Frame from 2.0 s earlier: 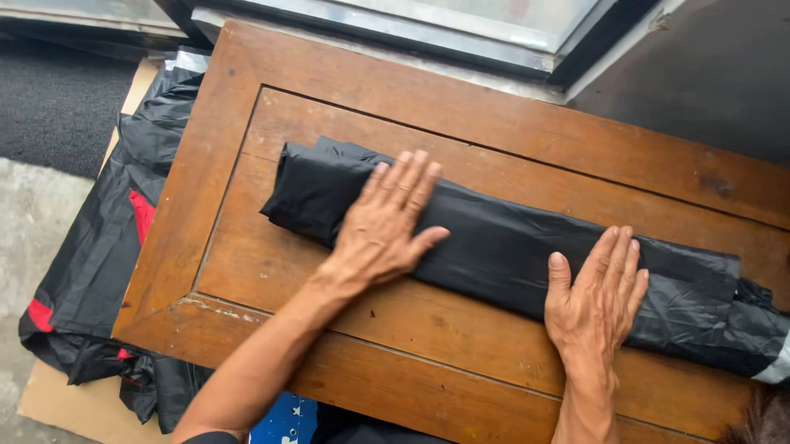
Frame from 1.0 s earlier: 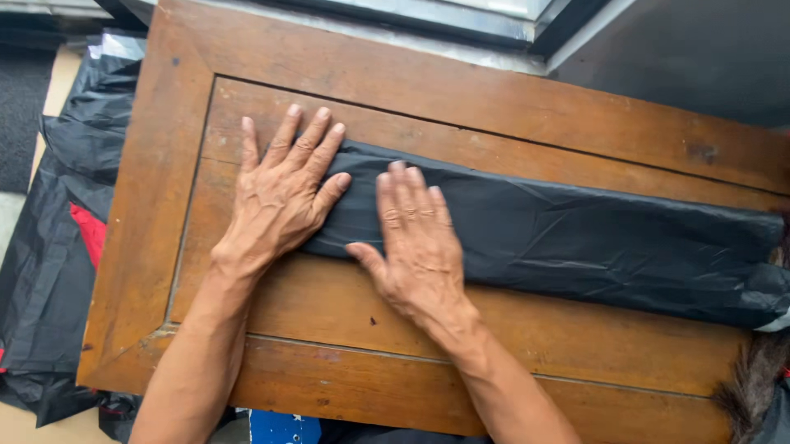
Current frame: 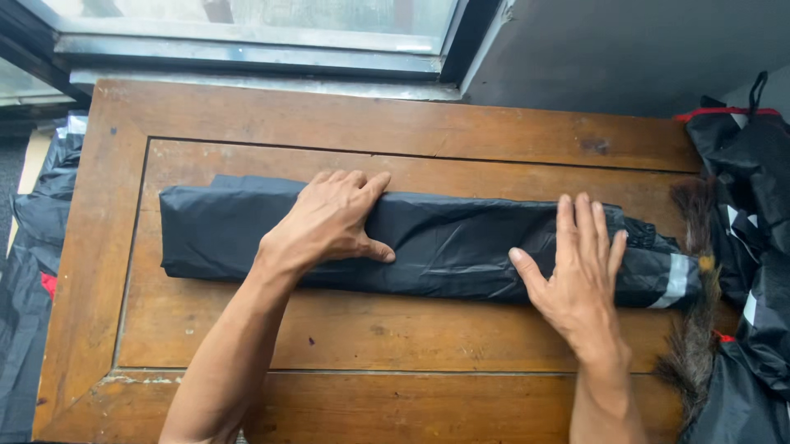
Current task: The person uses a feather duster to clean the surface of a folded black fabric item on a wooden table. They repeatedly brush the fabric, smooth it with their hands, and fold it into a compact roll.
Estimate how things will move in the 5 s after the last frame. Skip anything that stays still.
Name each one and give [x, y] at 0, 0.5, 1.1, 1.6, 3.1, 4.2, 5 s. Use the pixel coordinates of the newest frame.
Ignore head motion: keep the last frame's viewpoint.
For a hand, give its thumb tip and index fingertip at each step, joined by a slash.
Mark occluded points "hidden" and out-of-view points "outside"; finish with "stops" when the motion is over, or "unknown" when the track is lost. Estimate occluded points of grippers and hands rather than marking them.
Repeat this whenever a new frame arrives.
black raincoat with reflective stripe: [432, 244] [430, 276] [410, 225] [412, 222] [409, 231] [412, 261] [411, 324]
left hand: [394, 266]/[388, 178] [359, 276]/[360, 241] [384, 283]/[350, 239] [371, 258]/[371, 256] [352, 283]/[390, 253] [318, 306]/[350, 265] [279, 347]/[251, 340]
right hand: [511, 250]/[564, 197] [504, 291]/[507, 252] [474, 299]/[508, 242] [464, 240]/[467, 206] [521, 295]/[473, 274] [550, 307]/[514, 284] [569, 335]/[549, 311]

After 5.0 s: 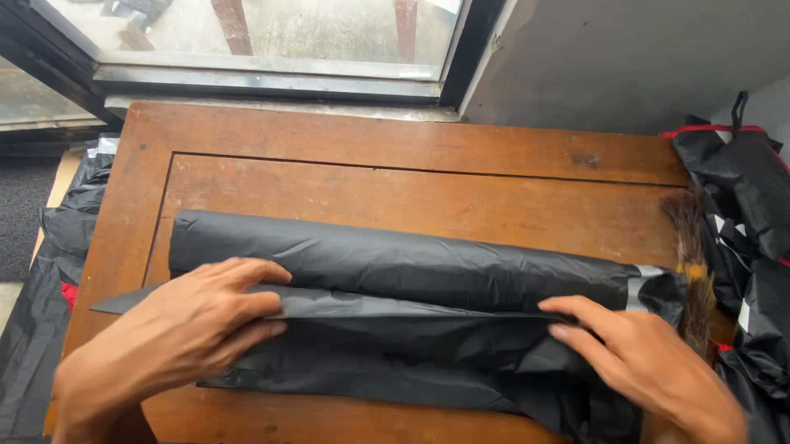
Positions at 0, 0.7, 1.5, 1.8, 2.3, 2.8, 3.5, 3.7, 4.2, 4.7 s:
black raincoat with reflective stripe: [407, 318] [408, 302] [422, 295] [421, 291] [420, 268] [418, 257] [414, 289] [402, 294] [392, 294] [392, 291]
left hand: [284, 331]/[258, 326] [302, 236]/[316, 230] [374, 310]/[394, 244] [341, 258]/[368, 228] [323, 198]/[348, 151] [280, 155]/[224, 82] [187, 262]/[193, 246] [155, 321]/[134, 307] [273, 323]/[296, 299] [206, 220]/[251, 179]
right hand: [561, 334]/[542, 312] [458, 332]/[461, 294] [466, 314]/[479, 240] [525, 298]/[494, 252] [533, 221]/[521, 192] [559, 214]/[531, 208] [542, 266]/[545, 228] [574, 352]/[547, 335] [468, 412]/[496, 335] [628, 222]/[615, 191]

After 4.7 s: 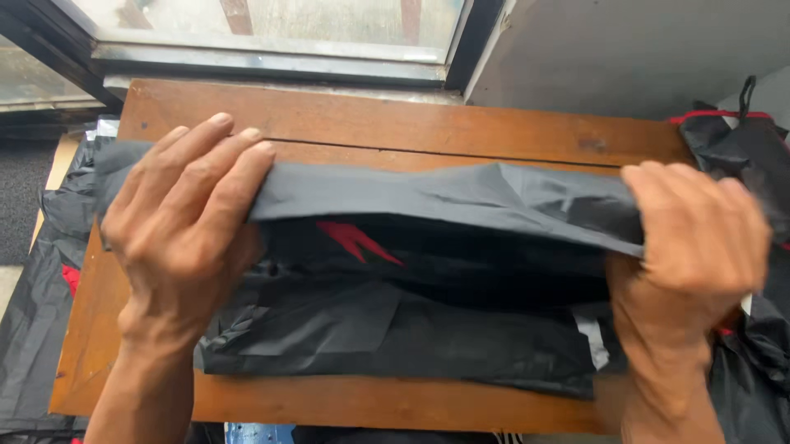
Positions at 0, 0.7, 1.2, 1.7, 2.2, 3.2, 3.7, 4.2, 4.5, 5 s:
black raincoat with reflective stripe: [407, 265] [409, 260] [391, 222] [396, 225] [394, 238] [405, 253] [411, 249] [391, 242] stops
brown feather duster: [699, 282] [699, 282] [699, 282] [699, 282] [699, 282] [699, 282] [699, 282] [704, 286] [690, 265] [575, 225]
left hand: [227, 188]/[270, 151] [306, 315]/[337, 297] [463, 237]/[468, 180] [463, 221]/[456, 160] [456, 245]/[451, 176] [472, 251]/[475, 183] [517, 289]/[519, 212] [492, 283]/[501, 204] [513, 262]/[515, 186] [513, 264]/[513, 188]
right hand: [641, 200]/[629, 170] [501, 320]/[478, 305] [498, 279]/[471, 256] [483, 251]/[505, 196] [469, 236]/[492, 185] [500, 236]/[535, 184] [505, 229]/[524, 187] [671, 340]/[706, 310] [662, 314]/[688, 280] [570, 263]/[569, 237]

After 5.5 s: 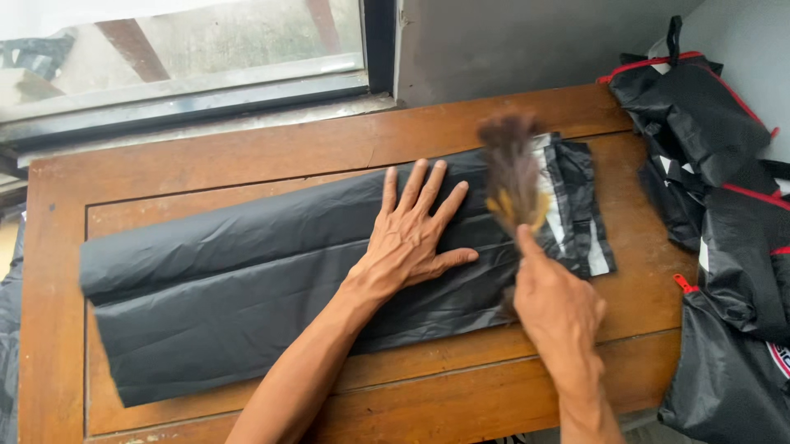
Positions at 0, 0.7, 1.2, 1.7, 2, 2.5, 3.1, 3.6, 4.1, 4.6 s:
black raincoat with reflective stripe: [346, 265] [356, 259] [354, 261] [355, 261] [358, 257] [356, 257] [349, 260] [344, 260] [364, 255] [372, 251]
brown feather duster: [520, 212] [582, 202] [552, 189] [551, 207] [451, 226] [530, 193] [510, 175] [538, 203] [496, 227] [379, 259]
left hand: [477, 257]/[465, 184] [457, 253]/[438, 181] [455, 257]/[437, 183] [457, 256]/[439, 182] [456, 256]/[433, 191] [420, 256]/[392, 180] [407, 253]/[378, 180] [405, 251]/[376, 178] [428, 248]/[400, 174] [350, 233]/[350, 191]
right hand: [523, 263]/[522, 227] [588, 244]/[581, 211] [556, 223]/[550, 195] [554, 244]/[554, 214] [469, 271]/[457, 237] [537, 238]/[536, 209] [526, 212]/[510, 183] [542, 245]/[543, 218] [506, 272]/[504, 246] [411, 303]/[398, 275]

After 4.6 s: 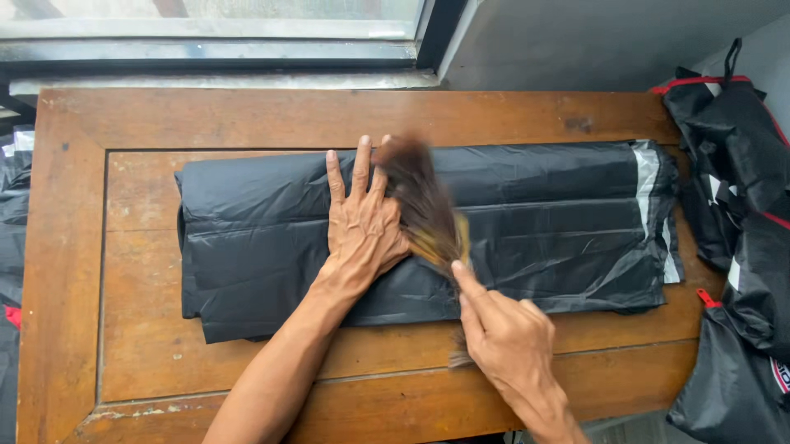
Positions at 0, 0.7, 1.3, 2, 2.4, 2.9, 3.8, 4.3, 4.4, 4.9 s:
brown feather duster: [442, 247] [507, 196] [467, 194] [493, 198] [403, 210] [380, 208] [371, 226] [361, 227] [359, 226] [368, 226]
left hand: [407, 215]/[411, 172] [434, 215]/[418, 156] [420, 205]/[384, 137] [401, 205]/[367, 141] [394, 202]/[359, 138] [392, 203]/[363, 136] [385, 198]/[384, 162] [375, 192]/[375, 154] [362, 186]/[357, 138] [305, 193]/[288, 135]
right hand: [467, 295]/[458, 265] [523, 247]/[517, 215] [488, 245]/[480, 207] [505, 248]/[506, 215] [399, 276]/[395, 228] [396, 258]/[391, 221] [376, 202]/[390, 171] [359, 212]/[380, 170] [362, 210]/[377, 171] [362, 221]/[386, 177]

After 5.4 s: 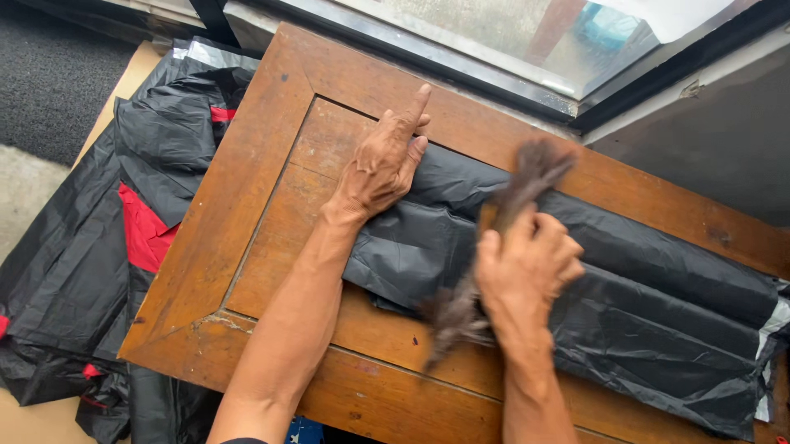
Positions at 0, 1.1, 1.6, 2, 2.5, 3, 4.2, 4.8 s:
black raincoat with reflective stripe: [562, 277] [588, 287] [555, 279] [509, 269] [528, 281] [544, 282] [536, 276] [571, 289]
brown feather duster: [491, 241] [559, 257] [651, 264] [592, 261] [659, 312] [721, 335] outside [779, 368]
left hand: [429, 140]/[430, 92] [533, 209]/[538, 140] [503, 245]/[514, 188] [549, 242]/[551, 187] [580, 252]/[572, 199] [596, 258]/[594, 201] [595, 260]/[626, 229] [624, 384]/[663, 326]
right hand: [492, 239]/[530, 207] [481, 310]/[552, 261] [649, 335]/[666, 298] [596, 336]/[613, 291] [640, 374]/[652, 336] [710, 394]/[715, 358] outside [749, 427]/[766, 397]

